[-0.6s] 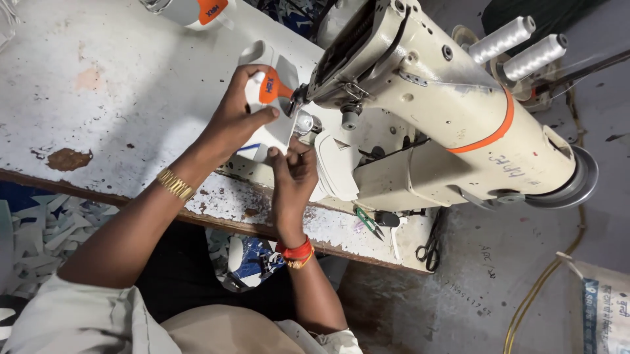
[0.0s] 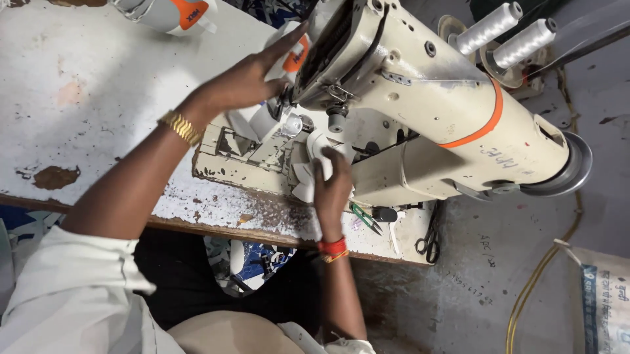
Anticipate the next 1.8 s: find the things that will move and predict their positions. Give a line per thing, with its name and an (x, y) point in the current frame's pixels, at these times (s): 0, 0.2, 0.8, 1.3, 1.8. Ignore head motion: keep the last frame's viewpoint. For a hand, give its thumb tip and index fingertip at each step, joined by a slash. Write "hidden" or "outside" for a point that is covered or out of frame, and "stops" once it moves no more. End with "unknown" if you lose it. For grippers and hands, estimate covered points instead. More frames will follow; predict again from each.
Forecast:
small flat white lining piece: (321, 154) (322, 155) (331, 166) (362, 186) (171, 246)
white-grey shoe upper: hidden hidden outside outside (148, 141)
left hand: (287, 88)/(296, 21) (288, 86)/(284, 20) outside outside (170, 211)/(173, 204)
right hand: (316, 161)/(322, 151) (326, 168)/(334, 159) (333, 174)/(350, 160) (360, 189)/(367, 183) (205, 242)/(195, 238)

